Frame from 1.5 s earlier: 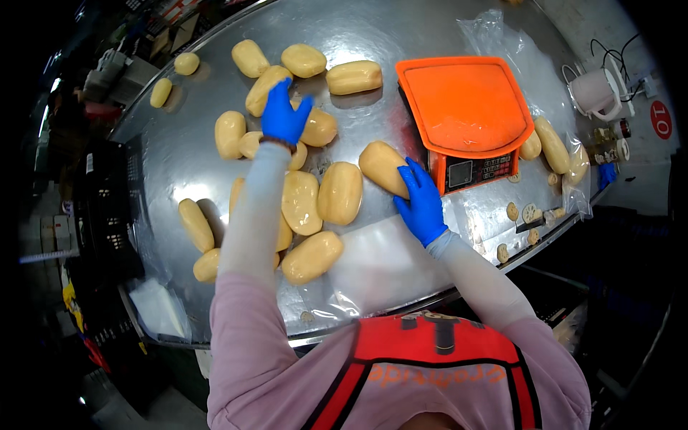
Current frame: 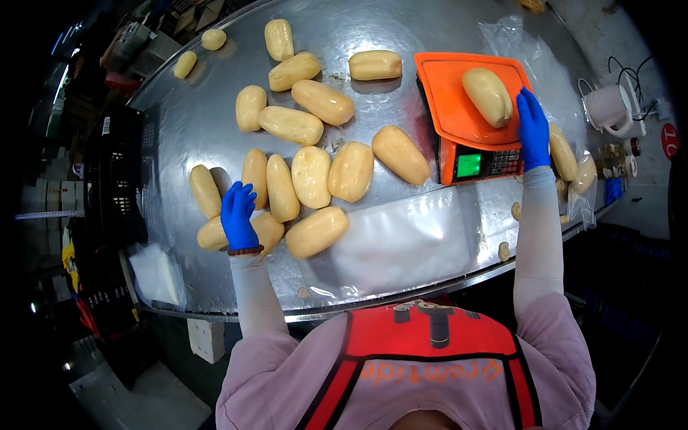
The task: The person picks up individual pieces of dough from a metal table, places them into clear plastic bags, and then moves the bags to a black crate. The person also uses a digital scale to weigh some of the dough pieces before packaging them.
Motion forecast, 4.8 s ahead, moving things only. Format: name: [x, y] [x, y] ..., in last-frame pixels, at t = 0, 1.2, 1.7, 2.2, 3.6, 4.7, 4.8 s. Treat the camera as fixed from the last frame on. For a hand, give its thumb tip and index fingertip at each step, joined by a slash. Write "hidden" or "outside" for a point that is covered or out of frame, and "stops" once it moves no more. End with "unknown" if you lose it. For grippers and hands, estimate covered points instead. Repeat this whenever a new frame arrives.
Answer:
plump pale yellow dough piece: [487, 97] [457, 93] [519, 171] [483, 218] [436, 274] [434, 275] [439, 271]
left hand: [242, 192]/[241, 183] [422, 256]/[409, 253] [408, 254]/[398, 252] [464, 257]/[418, 214] [423, 263]/[418, 264] [406, 268]/[404, 264] [422, 269]/[420, 266]
right hand: [518, 100]/[523, 90] [465, 99]/[465, 75] [524, 182]/[477, 187] [492, 214]/[454, 225] [443, 276]/[435, 244] [445, 285]/[438, 248] [446, 278]/[442, 242]

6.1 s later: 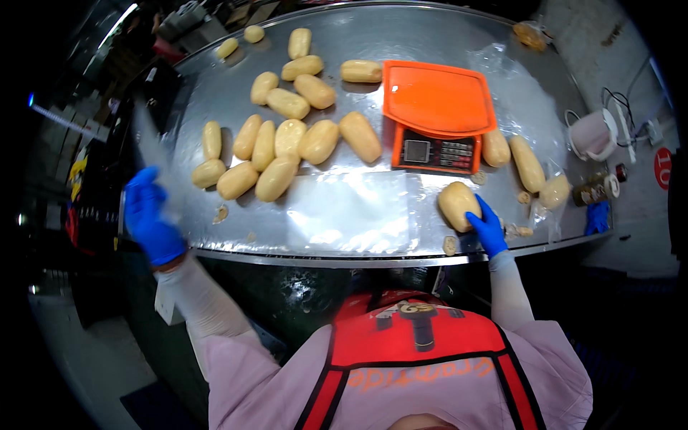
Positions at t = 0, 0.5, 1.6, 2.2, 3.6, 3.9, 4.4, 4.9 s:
plump pale yellow dough piece: [459, 205] [464, 190] stops
long pale yellow dough piece: [276, 177] [276, 177] [298, 157] [447, 90] [370, 150] [357, 167] stops
oblong pale yellow dough piece: [238, 180] [238, 180] [238, 180] [238, 180] [238, 180] [238, 180] [226, 185] [441, 89]
clear plastic bag: [151, 145] [311, 222] [225, 205] [303, 200] [296, 210] [286, 223] [304, 224] [328, 207]
left hand: [147, 184]/[152, 171] [324, 253]/[323, 252] [215, 233]/[214, 229] [328, 230]/[327, 228] [302, 240]/[300, 238] [285, 256]/[284, 254] [330, 247]/[330, 247] [344, 232]/[342, 231]
right hand: [467, 215]/[476, 196] [465, 188]/[471, 169] [302, 141]/[289, 154] [444, 107]/[453, 68] [377, 170]/[373, 127] [301, 186]/[288, 156] [241, 193]/[224, 161] [438, 104]/[452, 68]

